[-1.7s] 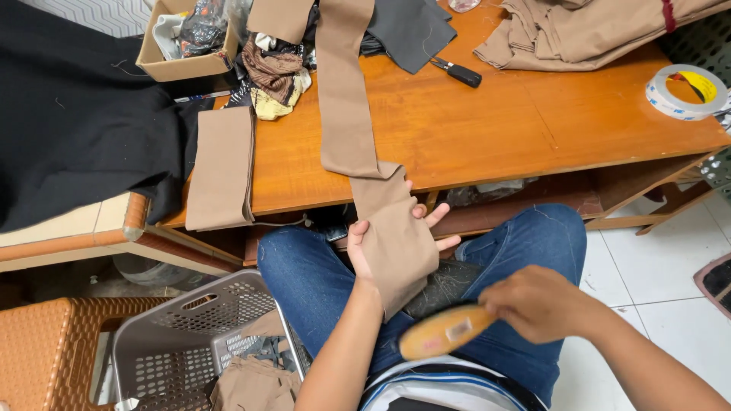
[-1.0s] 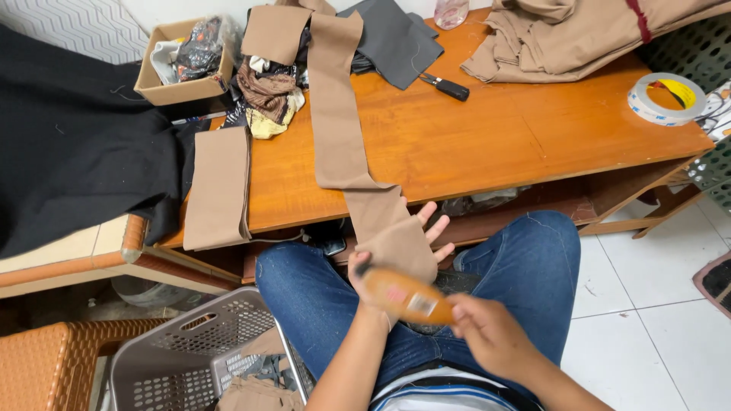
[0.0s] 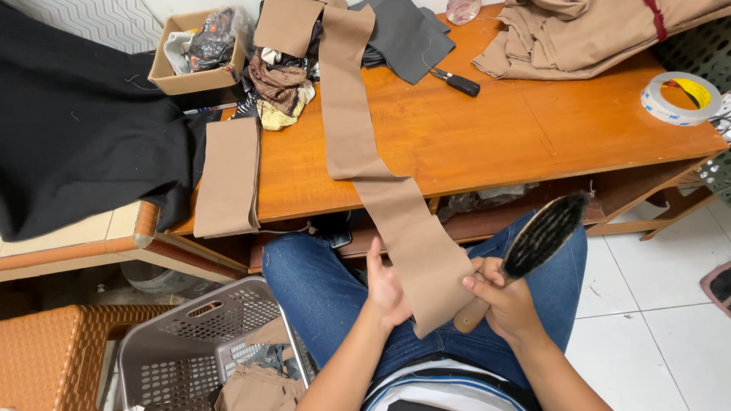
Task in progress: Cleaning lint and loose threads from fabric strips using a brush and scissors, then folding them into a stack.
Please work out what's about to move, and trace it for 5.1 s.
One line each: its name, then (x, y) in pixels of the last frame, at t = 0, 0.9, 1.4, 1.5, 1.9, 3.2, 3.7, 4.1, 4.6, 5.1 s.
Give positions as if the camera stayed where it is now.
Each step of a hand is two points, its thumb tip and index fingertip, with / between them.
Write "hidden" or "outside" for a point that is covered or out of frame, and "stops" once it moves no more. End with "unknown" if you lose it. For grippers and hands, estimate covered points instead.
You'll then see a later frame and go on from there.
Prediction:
wooden brush with black bristles: (530, 251) (507, 255) (528, 264) (445, 316) (543, 264) (601, 302) (581, 305) (595, 312) (692, 351) (696, 347)
long tan fabric strip: (400, 223) (397, 219) (392, 223) (395, 223) (395, 223) (404, 248) (405, 261) (410, 258) (451, 252) (448, 252)
left hand: (377, 240)/(434, 241) (368, 239)/(423, 213) (357, 238)/(402, 206) (363, 238)/(411, 207) (358, 239)/(413, 215) (396, 261)/(430, 244) (387, 274)/(413, 261) (423, 278)/(435, 261) (483, 290)/(492, 267) (445, 286)/(476, 268)
right hand: (464, 281)/(500, 289) (512, 288)/(503, 297) (528, 294)/(516, 305) (473, 333)/(471, 329) (515, 296)/(521, 284) (540, 307)/(539, 299) (531, 315)/(523, 307) (547, 321)/(538, 311) (636, 354)/(615, 329) (634, 347)/(629, 330)

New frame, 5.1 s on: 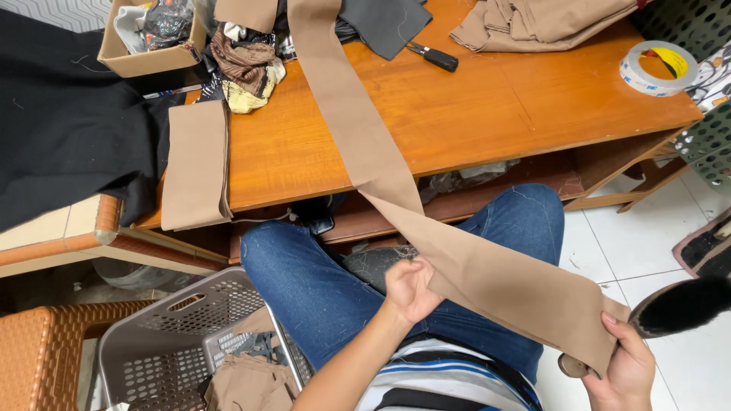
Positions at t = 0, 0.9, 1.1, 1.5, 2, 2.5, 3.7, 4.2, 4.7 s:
wooden brush with black bristles: (662, 314) (655, 314) (659, 315) (640, 290) (604, 295) (578, 301) (538, 234) (511, 242) (464, 262)
long tan fabric strip: (425, 233) (407, 234) (413, 233) (432, 240) (423, 229) (402, 237) (404, 224) (392, 227) (388, 225)
left hand: (422, 267)/(452, 248) (426, 258)/(421, 242) (425, 260)/(425, 249) (471, 320)/(503, 343) (424, 264)/(472, 220) (386, 247)/(415, 217) (374, 237)/(426, 211) (404, 270)/(428, 256) (366, 242)/(419, 214)
right hand: (605, 317)/(600, 302) (577, 308)/(600, 319) (585, 309)/(592, 304) (555, 291)/(553, 276) (531, 300)/(526, 283) (516, 313)/(508, 293) (536, 254)/(541, 289) (522, 273)/(521, 300) (485, 304)/(463, 311)

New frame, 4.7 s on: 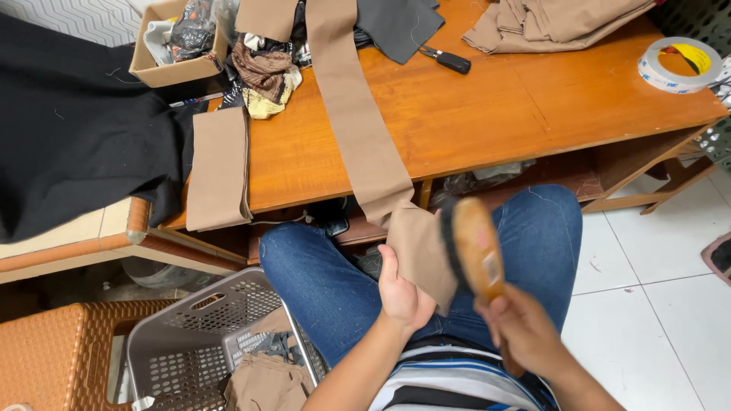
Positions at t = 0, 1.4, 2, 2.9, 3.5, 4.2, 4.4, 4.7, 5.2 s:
wooden brush with black bristles: (479, 263) (436, 281) (436, 269) (468, 272) (584, 270) (660, 279) (632, 257) (530, 232) (572, 262)
long tan fabric strip: (402, 226) (388, 217) (389, 215) (394, 224) (430, 251) (417, 237) (414, 237) (428, 248) (451, 247)
left hand: (381, 242)/(432, 215) (406, 253)/(432, 248) (385, 253)/(412, 223) (388, 249)/(423, 227) (473, 283)/(498, 272) (412, 249)/(425, 234) (405, 266)/(414, 241) (406, 287)/(429, 271) (409, 293)/(435, 286)
right hand: (500, 304)/(478, 312) (457, 314)/(442, 319) (459, 300)/(444, 310) (482, 313)/(464, 312) (526, 303)/(557, 308) (584, 312)/(620, 316) (568, 292)/(588, 268) (491, 285)/(498, 287) (480, 298)/(525, 302)

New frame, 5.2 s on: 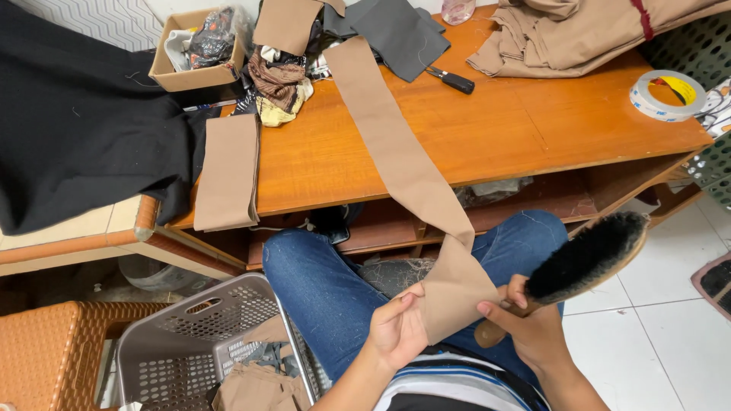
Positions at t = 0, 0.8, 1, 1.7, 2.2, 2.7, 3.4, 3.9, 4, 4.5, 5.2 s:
wooden brush with black bristles: (569, 274) (572, 276) (565, 273) (554, 262) (519, 157) (499, 144) stops
long tan fabric strip: (455, 253) (456, 258) (448, 252) (448, 250) (431, 245) (450, 280) (448, 306) (405, 302) (383, 294) (332, 299) (411, 276)
left hand: (412, 296)/(438, 291) (439, 306)/(443, 295) (418, 286)/(427, 282) (443, 299)/(428, 290) (420, 299)/(419, 283) (426, 398)/(468, 387) (453, 409)/outside (332, 356)/(334, 364) (286, 341)/(299, 345) (159, 332)/(228, 326) (415, 272)/(412, 258)
right hand: (480, 304)/(524, 309) (478, 299)/(520, 308) (467, 290)/(506, 298) (456, 285)/(497, 293) (526, 193)/(543, 189) (515, 171)/(521, 157) (451, 250)/(442, 253) (483, 230)/(465, 227) (485, 233)/(466, 229) (459, 244)/(449, 246) (426, 269)/(411, 262)

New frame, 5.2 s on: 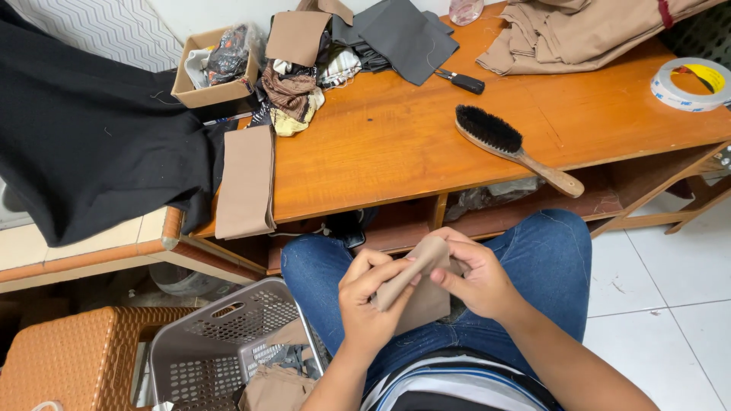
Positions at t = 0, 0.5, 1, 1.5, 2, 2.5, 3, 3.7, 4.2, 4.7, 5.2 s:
long tan fabric strip: (416, 280) (426, 275) (438, 278) (441, 273) (427, 281) (442, 273) (448, 275) (398, 276) (390, 287) (396, 286) (413, 284)
left hand: (419, 276)/(415, 262) (439, 318)/(410, 287) (414, 296)/(418, 274) (414, 297)/(428, 274) (420, 288)/(419, 284) (450, 307)/(446, 300) (442, 332)/(459, 298) (369, 280)/(369, 241) (350, 275)/(360, 236) (359, 282)/(373, 247) (399, 299)/(418, 249)
right hand: (431, 273)/(417, 266) (449, 260)/(439, 251) (465, 257)/(455, 248) (465, 253)/(459, 246) (452, 266)/(455, 223) (450, 251)/(456, 245) (443, 200)/(443, 201) (445, 314)/(425, 268) (473, 316)/(474, 315) (433, 299)/(434, 308) (437, 287)/(448, 305)

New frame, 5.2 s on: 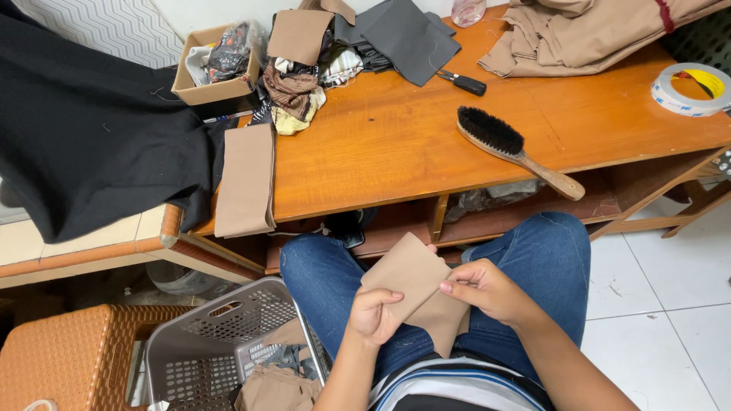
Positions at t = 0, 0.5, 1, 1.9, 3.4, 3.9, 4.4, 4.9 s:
long tan fabric strip: (416, 283) (414, 280) (412, 283) (463, 297) (437, 309) (411, 309) (434, 312) (407, 302)
left hand: (403, 297)/(422, 248) (365, 279)/(412, 233) (379, 278)/(414, 235) (391, 268)/(385, 218) (396, 269)/(447, 251) (357, 259)/(384, 220) (392, 286)/(450, 294) (397, 324)/(420, 321)
right hand: (440, 286)/(450, 305) (446, 278)/(441, 256) (449, 277)/(441, 257) (621, 334)/(551, 334) (461, 348)/(442, 340) (472, 382)/(446, 375) (467, 350)/(442, 343) (432, 355)/(410, 341)

